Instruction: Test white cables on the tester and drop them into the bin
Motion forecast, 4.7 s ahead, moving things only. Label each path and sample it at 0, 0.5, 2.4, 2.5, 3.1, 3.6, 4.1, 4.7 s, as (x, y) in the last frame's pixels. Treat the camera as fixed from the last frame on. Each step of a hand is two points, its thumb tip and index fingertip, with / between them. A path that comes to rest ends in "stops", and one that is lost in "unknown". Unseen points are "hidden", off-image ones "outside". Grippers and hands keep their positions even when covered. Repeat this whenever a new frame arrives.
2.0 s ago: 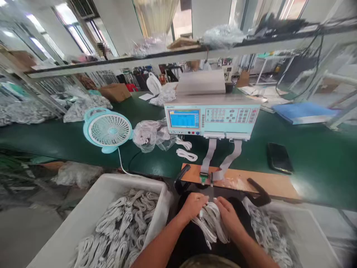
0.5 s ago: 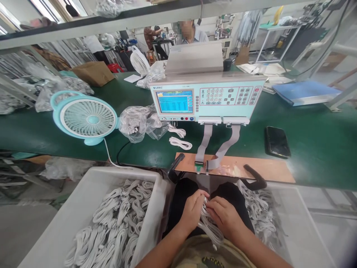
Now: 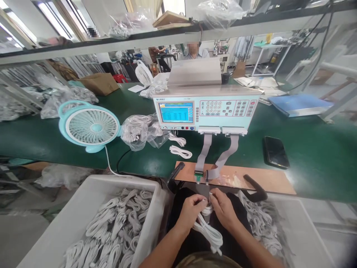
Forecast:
coiled white cable: (207, 211) (205, 201) (204, 194) (205, 200) hidden hidden hidden hidden
coiled white cable: (211, 234) (205, 222) hidden (197, 208) (213, 225) (214, 221) (205, 205) (206, 205)
left hand: (207, 203)/(208, 204) (203, 192)/(204, 197) (200, 184)/(195, 193) (201, 185)/(196, 194) (205, 196)/(207, 208) (211, 225)/(219, 215) (205, 196)/(201, 201) (202, 191)/(202, 202)
right hand: (211, 197)/(210, 201) (207, 188)/(206, 193) unknown

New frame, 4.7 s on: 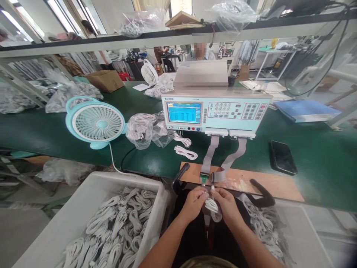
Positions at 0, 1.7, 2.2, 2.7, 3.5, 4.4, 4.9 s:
coiled white cable: (213, 207) hidden (208, 203) (206, 203) (209, 204) hidden hidden
coiled white cable: hidden hidden hidden hidden (201, 208) (227, 249) (216, 230)
coiled white cable: hidden hidden hidden hidden (195, 216) (232, 263) (197, 242)
left hand: (209, 193)/(208, 204) (123, 226)/(121, 218) (125, 224)/(121, 222) (122, 225)/(119, 225) (204, 186)/(203, 195) (220, 210)/(221, 219) (214, 227)/(217, 226)

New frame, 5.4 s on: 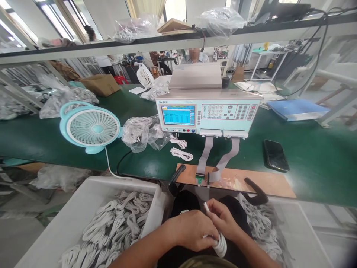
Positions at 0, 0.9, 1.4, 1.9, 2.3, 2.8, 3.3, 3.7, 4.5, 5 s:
coiled white cable: (220, 243) (207, 209) (208, 210) (203, 203) (205, 203) (205, 203) (208, 211) (209, 222) hidden hidden
coiled white cable: (195, 236) (197, 226) (195, 219) (192, 213) (194, 216) (195, 221) (196, 228) (201, 240) (219, 233) (215, 214)
left hand: (212, 244)/(215, 246) (203, 198)/(202, 201) (200, 199)/(199, 208) (201, 190)/(201, 198) (201, 187)/(201, 197) (202, 184)/(200, 197) (203, 191)/(201, 202) (212, 214)/(209, 216) (217, 205)/(219, 210) (211, 206)/(211, 206)
right hand: (207, 210)/(208, 213) (207, 194)/(210, 198) (207, 191)/(209, 196) (206, 191)/(206, 195) (207, 191)/(204, 192) (207, 191)/(206, 195) (206, 193)/(208, 199) (213, 206)/(214, 214) (221, 230)/(216, 230) (218, 201)/(217, 204)

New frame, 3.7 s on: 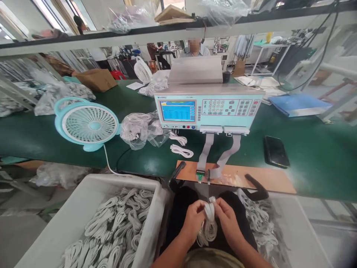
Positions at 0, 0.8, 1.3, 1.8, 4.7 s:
coiled white cable: (202, 235) (220, 229) (216, 210) (206, 200) (206, 200)
left hand: (213, 210)/(210, 212) (218, 201)/(220, 206) (212, 202)/(212, 202) (200, 200)/(203, 192) (129, 202)/(135, 203)
right hand: (214, 203)/(216, 211) (223, 226)/(217, 226) (219, 198)/(218, 201) (209, 188)/(209, 194) (206, 187)/(206, 187)

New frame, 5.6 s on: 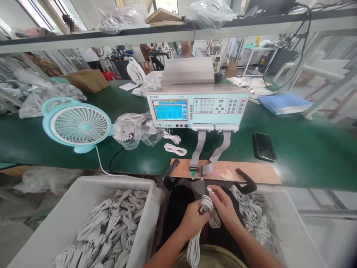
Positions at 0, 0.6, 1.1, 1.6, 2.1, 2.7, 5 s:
coiled white cable: (205, 206) (214, 228) (207, 214) (198, 202) (199, 196) (201, 196) (206, 209)
coiled white cable: (194, 246) (203, 240) (196, 254) (182, 231) (186, 223) (180, 222) (191, 240)
left hand: (211, 215)/(211, 212) (210, 197)/(209, 201) (207, 209)/(210, 205) (199, 195)/(199, 195) (196, 189)/(196, 190) (192, 191)/(193, 187) (207, 213)/(205, 200)
right hand: (210, 192)/(210, 189) (240, 216)/(240, 215) (215, 210)/(214, 213) (203, 189)/(202, 191) (203, 184)/(202, 188) (200, 181)/(201, 186) (205, 192)/(209, 199)

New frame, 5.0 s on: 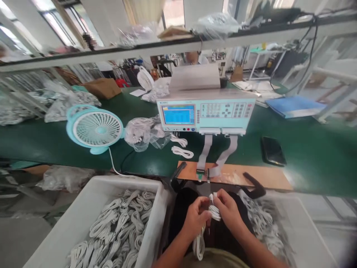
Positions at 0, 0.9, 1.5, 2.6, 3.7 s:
coiled white cable: (199, 243) (209, 238) (211, 239) (211, 224) (210, 201)
left hand: (215, 216)/(212, 204) (203, 197)/(207, 199) (208, 207)/(211, 205) (205, 201)/(208, 200) (203, 187)/(203, 197)

